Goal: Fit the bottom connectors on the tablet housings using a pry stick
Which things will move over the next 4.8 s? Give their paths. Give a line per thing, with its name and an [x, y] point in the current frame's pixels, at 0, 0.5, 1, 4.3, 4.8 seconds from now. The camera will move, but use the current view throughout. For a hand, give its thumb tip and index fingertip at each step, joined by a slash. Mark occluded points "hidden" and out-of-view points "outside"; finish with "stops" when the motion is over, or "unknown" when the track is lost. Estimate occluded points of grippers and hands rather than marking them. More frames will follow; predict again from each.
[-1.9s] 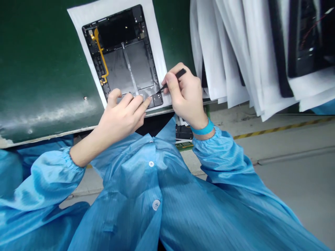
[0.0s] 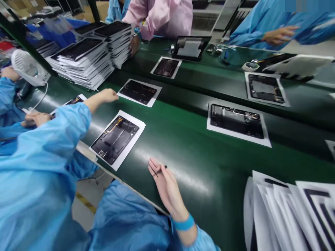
black pry stick: [160, 170] [174, 179] [173, 176] hidden [204, 207]
black tablet housing on white sheet: [139, 91] [136, 92] [139, 98] [129, 164] [129, 164]
black tablet housing on white sheet: [237, 121] [237, 121] [237, 121] hidden outside
left hand: [121, 99]/[117, 100] [129, 79]/[126, 78] [133, 89]/[130, 91] unknown
right hand: [162, 163]/[156, 169] [177, 168]/[171, 180] [176, 169]/[171, 176] [203, 204]/[191, 207] [203, 206]/[192, 208]

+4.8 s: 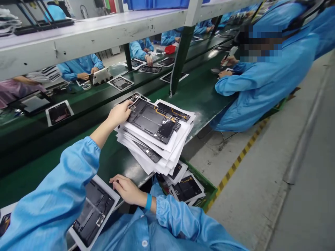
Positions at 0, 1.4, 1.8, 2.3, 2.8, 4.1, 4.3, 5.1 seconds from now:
black pry stick: [116, 181] [103, 195] [104, 194] [105, 194] [103, 194] [106, 199] [105, 201] [101, 196]
black tablet housing on white sheet: [93, 211] [81, 203] [80, 203] [81, 202] [81, 203] [83, 200] stops
left hand: [129, 111]/[134, 106] [105, 220]/[107, 213] [108, 222]/[107, 212] [105, 221]/[108, 210] [107, 217]/[106, 210] [107, 223]/[111, 214] [107, 226]/[109, 212] [106, 226]/[108, 214]
right hand: [112, 182]/[114, 191] [95, 199]/[106, 197] [97, 200]/[107, 197] [97, 200]/[108, 197] [93, 201]/[106, 195] [98, 203]/[106, 203] [97, 204]/[106, 204] [93, 200]/[104, 198]

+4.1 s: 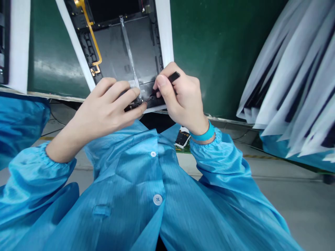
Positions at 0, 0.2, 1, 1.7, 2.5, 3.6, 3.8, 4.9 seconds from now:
black pry stick: [165, 84] [165, 86] [166, 70] [169, 76] [162, 92] [162, 93] [165, 91] [160, 93]
right hand: [155, 77]/[153, 90] [159, 77]/[154, 93] [154, 60]/[160, 81] [157, 70]/[159, 88] [154, 88]/[150, 99] [154, 92]/[148, 100] [158, 89]/[150, 99] [152, 92]/[148, 99]

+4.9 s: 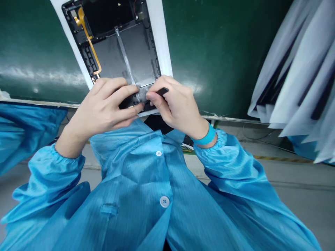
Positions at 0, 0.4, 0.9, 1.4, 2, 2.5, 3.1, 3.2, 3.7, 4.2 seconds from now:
black pry stick: [157, 96] [158, 93] [164, 87] [168, 81] [172, 80] [169, 82] [170, 85] [169, 86] [177, 81] [174, 84]
left hand: [135, 117]/[140, 106] [134, 115]/[140, 105] [135, 114]/[146, 104] [136, 112]/[147, 102] [138, 110]/[151, 97] [143, 110]/[144, 96] [142, 110]/[142, 97] [142, 110]/[142, 96] [144, 112]/[144, 95] [141, 115]/[148, 96]
right hand: [147, 96]/[146, 102] [150, 92]/[147, 99] [157, 81]/[154, 95] [161, 74]/[157, 88] [168, 72]/[158, 86] [165, 77]/[156, 87] [163, 82]/[161, 91] [160, 83]/[161, 92] [172, 75]/[161, 86] [169, 78]/[161, 91]

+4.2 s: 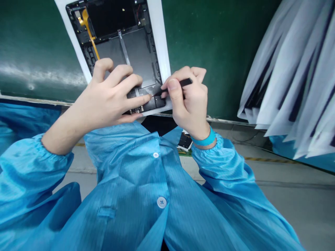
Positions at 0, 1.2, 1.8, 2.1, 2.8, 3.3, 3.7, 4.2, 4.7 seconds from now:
black pry stick: [174, 86] [160, 94] [167, 87] [167, 87] [166, 88] [166, 89] [167, 88] [167, 89] [179, 81]
left hand: [141, 115]/[147, 97] [140, 114]/[143, 99] [140, 112]/[144, 99] [140, 113]/[143, 100] [141, 112]/[142, 99] [141, 111]/[145, 98] [142, 111]/[146, 99] [144, 110]/[145, 100] [148, 91]/[141, 93]
right hand: [170, 80]/[160, 93] [153, 91]/[150, 99] [162, 82]/[153, 92] [162, 81]/[155, 93] [160, 84]/[156, 95] [162, 83]/[155, 95] [162, 83]/[157, 96] [164, 81]/[159, 95] [180, 69]/[168, 86]

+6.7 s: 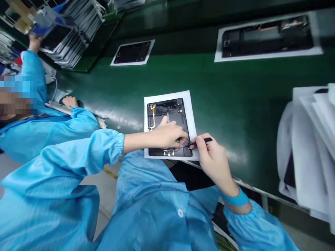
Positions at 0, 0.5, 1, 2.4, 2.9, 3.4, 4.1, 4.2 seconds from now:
black pry stick: [200, 142] [203, 146] [204, 143] [208, 143] [198, 145] [199, 145] [202, 145] [202, 145]
black tablet housing on white sheet: [267, 37] [267, 37] [267, 37] [144, 81] [143, 104] hidden hidden hidden
left hand: [180, 145]/[178, 146] [179, 145]/[177, 145] [172, 93]/[173, 97] [138, 93]/[137, 91] [179, 157]/[184, 151] [179, 159]/[180, 150] [175, 159]/[179, 150] [175, 159]/[179, 150]
right hand: [198, 138]/[194, 146] [202, 138]/[196, 145] [201, 138]/[196, 148] [204, 136]/[197, 144] [193, 141]/[192, 146] [192, 142]/[191, 146] [197, 142]/[193, 146] [196, 142]/[192, 146]

